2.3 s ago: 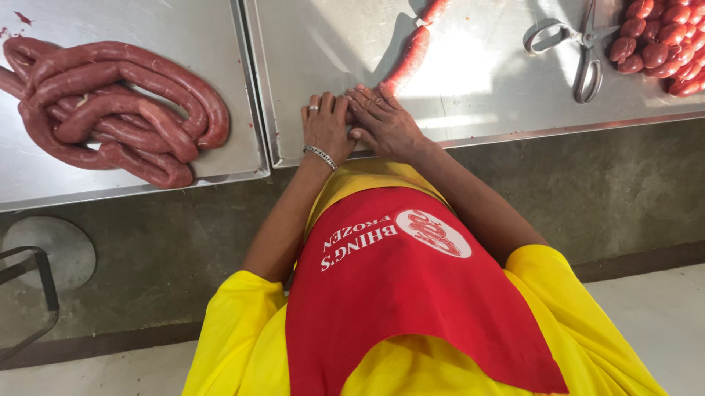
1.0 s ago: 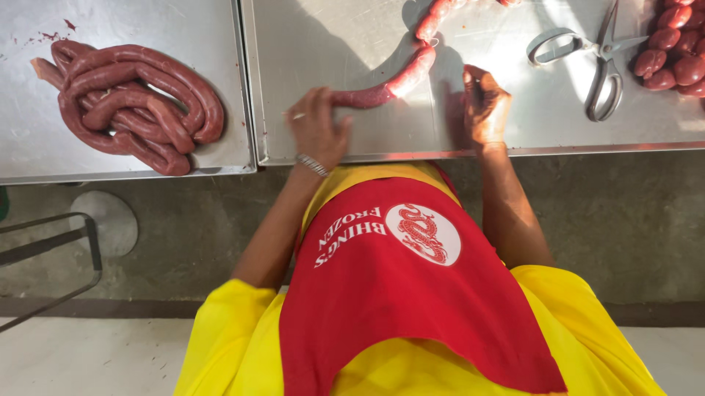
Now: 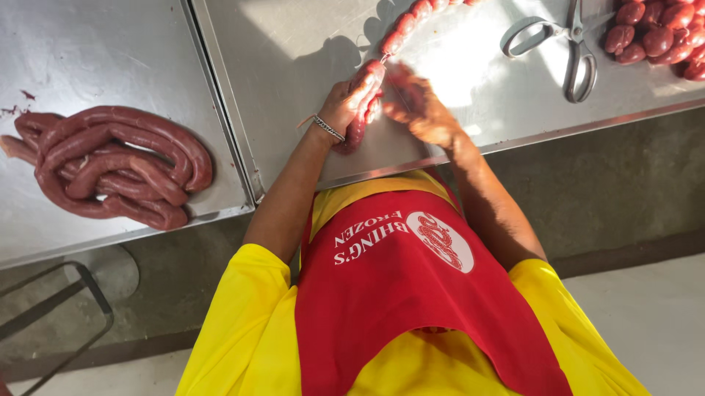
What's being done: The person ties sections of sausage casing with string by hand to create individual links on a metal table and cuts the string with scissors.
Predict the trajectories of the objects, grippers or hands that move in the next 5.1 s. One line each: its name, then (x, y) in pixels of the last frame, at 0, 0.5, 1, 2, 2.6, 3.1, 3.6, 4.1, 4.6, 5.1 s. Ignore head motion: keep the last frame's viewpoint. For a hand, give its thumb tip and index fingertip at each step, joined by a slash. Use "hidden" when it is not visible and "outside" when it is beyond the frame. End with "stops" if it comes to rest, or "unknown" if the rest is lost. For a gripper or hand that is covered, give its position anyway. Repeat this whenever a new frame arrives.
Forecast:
red sausage strand with tied links: (393, 43) (401, 41) (389, 49) (380, 52) (388, 43) (376, 46) (376, 53) (369, 32) (366, 39) (363, 38)
length of white string: hidden (530, 102) (508, 124) (467, 167) (527, 149) (516, 157) (502, 168) (507, 159) (501, 146) (493, 127)
left hand: (372, 77)/(380, 93) (380, 86)/(384, 101) (368, 89)/(374, 102) (366, 92)/(371, 104) (356, 104)/(370, 99) (354, 96)/(356, 106) (350, 99)/(357, 117) (325, 88)/(349, 97) (339, 102)/(347, 107) (346, 104)/(353, 108)
right hand: (407, 111)/(409, 72) (615, 107)/(603, 109) (432, 22)/(451, 6) (488, 180)/(490, 191) (552, 144)/(542, 135) (369, 96)/(340, 64) (525, 184)/(521, 173) (527, 169)/(523, 172) unknown

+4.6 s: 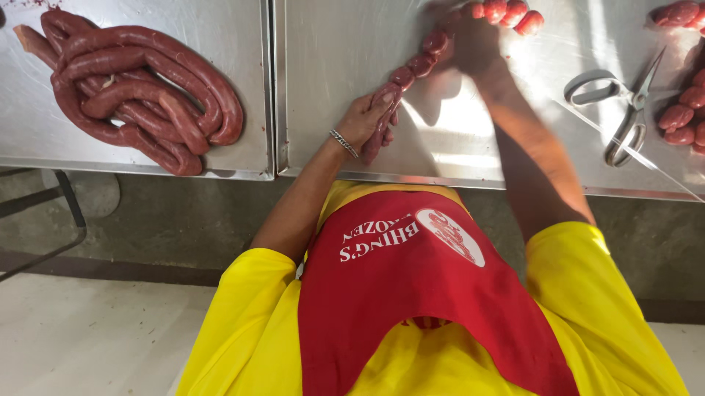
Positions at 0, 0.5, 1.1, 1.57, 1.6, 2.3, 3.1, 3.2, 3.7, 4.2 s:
red sausage strand with tied links: (436, 42) (432, 39) (434, 39) (451, 30) (452, 29) (452, 25) (473, 47) (470, 45) (479, 43) (475, 37)
length of white string: (532, 184) (539, 166) (468, 207) (612, 218) (546, 208) (540, 202) (532, 194) (474, 202) hidden hidden
left hand: (389, 97)/(394, 104) (395, 101)/(400, 107) (391, 96)/(393, 112) (377, 98)/(396, 104) (380, 100)/(399, 104) (387, 102)/(394, 119) (400, 104)/(400, 121) (395, 106)/(396, 122) (384, 104)/(396, 111) (384, 105)/(396, 116)

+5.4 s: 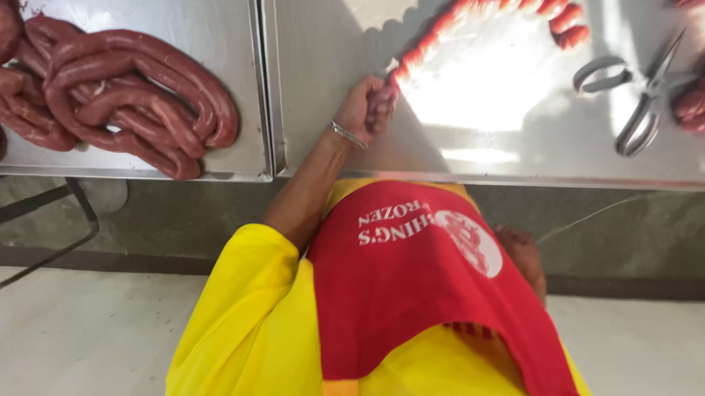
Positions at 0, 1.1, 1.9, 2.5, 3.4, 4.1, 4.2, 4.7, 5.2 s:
red sausage strand with tied links: (464, 8) (444, 4) outside outside (410, 1) outside outside outside outside
length of white string: (556, 231) (530, 189) (604, 63) (636, 145) hidden (524, 193) (602, 195) (618, 179) (641, 155)
left hand: (374, 83)/(377, 98) (365, 119)/(371, 121) (363, 105)/(371, 119) (360, 91)/(369, 107) (359, 93)/(369, 105) (355, 92)/(357, 105) (356, 98)/(357, 109) (348, 99)/(355, 110) (357, 99)/(364, 109)
right hand: (501, 230)/(496, 227) (559, 189)/(546, 183) (446, 5)/outside (439, 50)/outside (397, 149)/(367, 113) (536, 220)/(534, 220) (527, 211)/(528, 216) (513, 130)/(537, 96) (377, 77)/(350, 41)

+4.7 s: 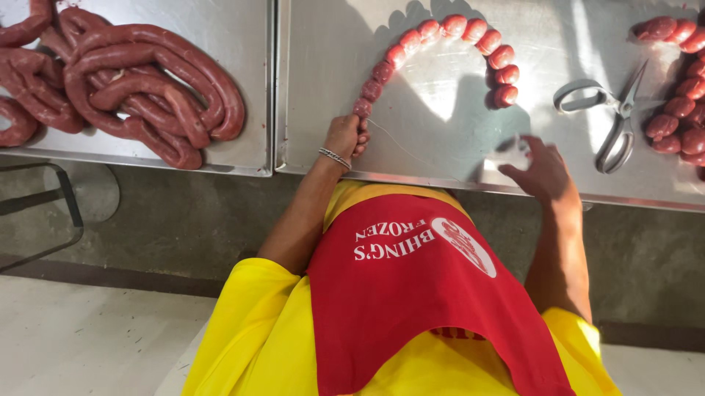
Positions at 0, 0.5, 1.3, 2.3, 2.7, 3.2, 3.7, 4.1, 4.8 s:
red sausage strand with tied links: (430, 31) (424, 21) (439, 33) (441, 48) (442, 50) (442, 28) (442, 32) (436, 40) (455, 19)
grey-handled scissors: (624, 109) (624, 109) (624, 109) (624, 109) (624, 109) (619, 114) (544, 145) (411, 161) (394, 149)
length of white string: (598, 226) (621, 204) hidden (514, 247) (399, 182) (390, 166) (390, 167) (388, 167) hidden
left hand: (357, 118)/(362, 130) (364, 120)/(370, 130) (364, 120)/(368, 128) (374, 122)/(385, 125) (368, 128)/(378, 134) (365, 132)/(374, 136) (362, 129)/(372, 134) (362, 131)/(371, 138) (366, 131)/(372, 140)
right hand: (505, 169)/(530, 143) (387, 102)/(367, 66) (496, 189)/(486, 185) (560, 260)/(553, 266) (606, 141)/(644, 156) (583, 152)/(610, 150) (522, 175)/(522, 174) (426, 192)/(434, 191) (411, 180)/(432, 179)

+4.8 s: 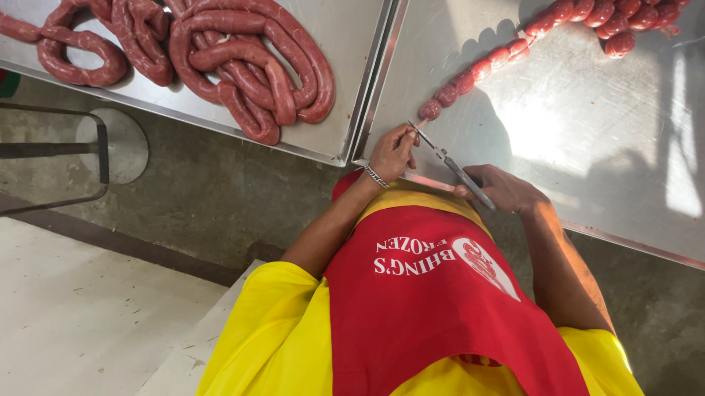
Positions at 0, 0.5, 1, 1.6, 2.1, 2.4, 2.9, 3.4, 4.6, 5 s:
red sausage strand with tied links: (533, 34) (532, 35) (529, 19) (534, 33) (605, 94) outside hidden hidden hidden hidden
grey-handled scissors: (443, 156) (442, 152) (558, 170) (567, 166) stops
left hand: (412, 133)/(416, 142) (414, 135)/(416, 142) (419, 131)/(419, 139) (427, 138)/(426, 142) (414, 148)/(415, 149) (405, 161)/(405, 163) (411, 126)/(413, 130) (439, 170)/(439, 174) (480, 148)/(480, 158) (525, 148)/(531, 153)
right hand: (450, 191)/(469, 194) (444, 194)/(464, 187) (560, 207)/(577, 187) (518, 75)/(528, 31) (595, 99)/(611, 63) outside outside (455, 183)/(453, 162) outside (539, 176)/(515, 171)

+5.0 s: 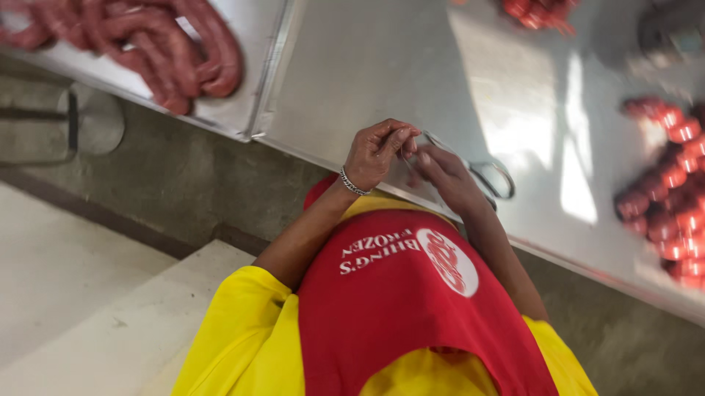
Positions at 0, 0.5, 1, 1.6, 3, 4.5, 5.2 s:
long coiled untied sausage: (165, 46) (165, 46) (165, 46) (165, 46) (127, 88) (149, 54) (116, 34)
length of white string: hidden hidden (348, 146) (344, 151) (503, 134) (490, 138) (535, 138)
left hand: (404, 134)/(414, 138) (356, 143)/(367, 143) (342, 143)/(349, 142) (334, 134)/(343, 145) (145, 103)/(147, 102) (214, 40)/(163, 21) (117, 46)/(121, 34)
right hand: (425, 158)/(410, 157) (360, 141)/(340, 125) (362, 161)/(347, 136) (351, 141)/(355, 141) (484, 142)/(532, 128) (471, 143)/(521, 132) (515, 149)/(577, 137)

